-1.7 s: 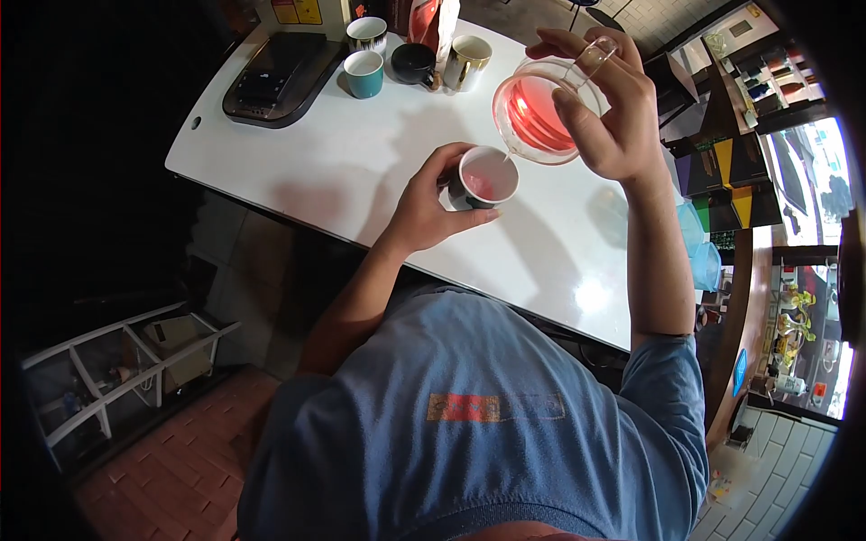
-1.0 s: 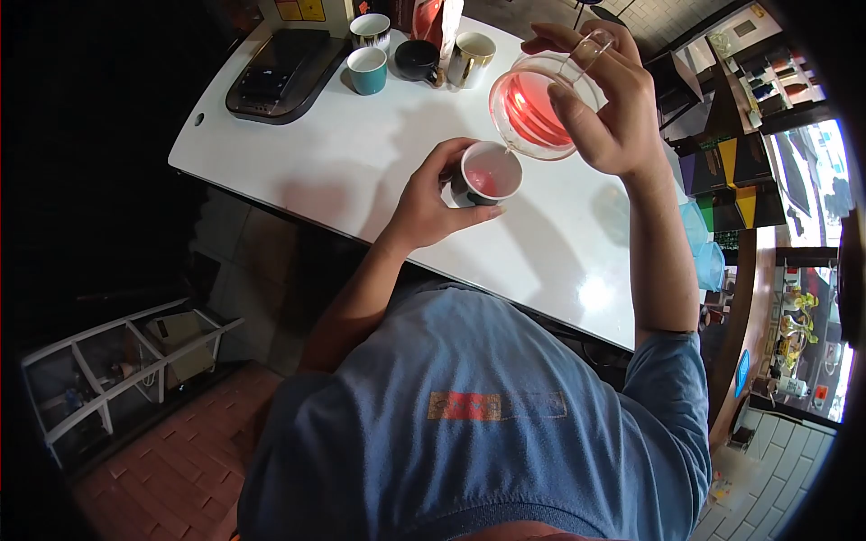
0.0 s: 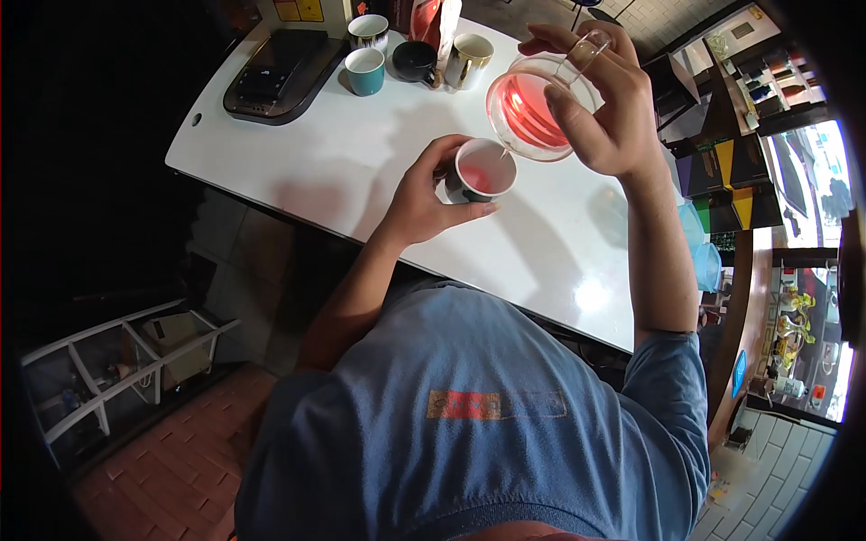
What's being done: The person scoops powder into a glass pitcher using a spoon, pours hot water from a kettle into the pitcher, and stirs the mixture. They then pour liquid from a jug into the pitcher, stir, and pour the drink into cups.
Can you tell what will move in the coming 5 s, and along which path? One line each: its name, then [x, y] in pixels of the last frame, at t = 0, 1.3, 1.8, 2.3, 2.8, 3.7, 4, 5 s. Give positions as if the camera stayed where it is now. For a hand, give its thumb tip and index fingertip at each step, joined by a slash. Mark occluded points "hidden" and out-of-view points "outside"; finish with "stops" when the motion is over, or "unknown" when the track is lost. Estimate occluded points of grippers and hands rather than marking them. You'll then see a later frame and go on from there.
right hand: [554, 86]/[534, 44] [546, 92]/[522, 48] [544, 98]/[523, 50] [545, 102]/[526, 47] [551, 108]/[537, 56] [552, 110]/[539, 61] [556, 110]/[544, 59] [568, 109]/[559, 44]

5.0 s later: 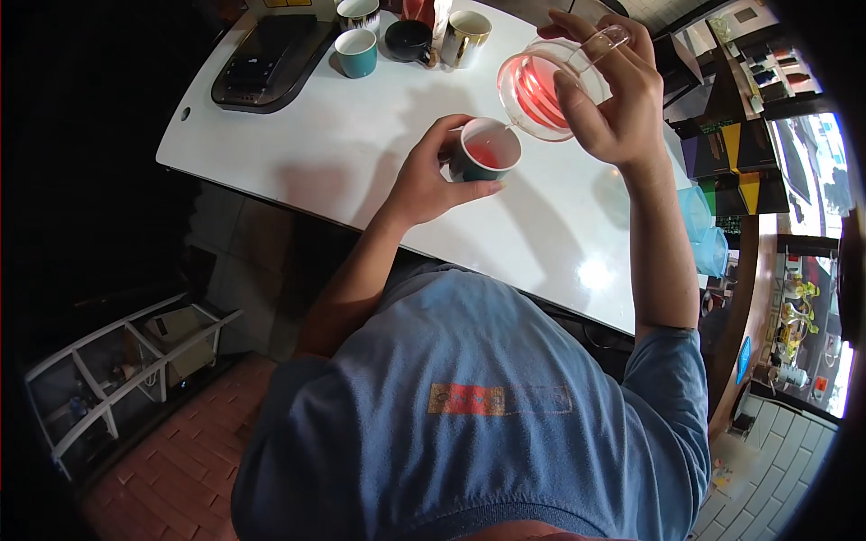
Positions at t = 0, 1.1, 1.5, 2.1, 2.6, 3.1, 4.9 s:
clear glass pitcher: [551, 91] [554, 107] [602, 147] [632, 189] [633, 189] [636, 202] [571, 41]
teal cup with white interior: [486, 150] [486, 158] [468, 138] [455, 94] stops
teal cup with white interior: [356, 53] [356, 53] [356, 53] [356, 53] [356, 53] [356, 50] [482, 131]
left hand: [496, 186]/[473, 117] [497, 191]/[482, 128] [481, 170]/[462, 115] [468, 121]/[443, 81] [435, 94]/[406, 70] [388, 57]/[335, 49] [499, 167]/[478, 104]
right hand: [575, 87]/[564, 17] [574, 97]/[567, 49] [635, 133]/[633, 106] [662, 183]/[663, 156] [662, 182]/[667, 154] [666, 198]/[671, 167] [592, 32]/outside

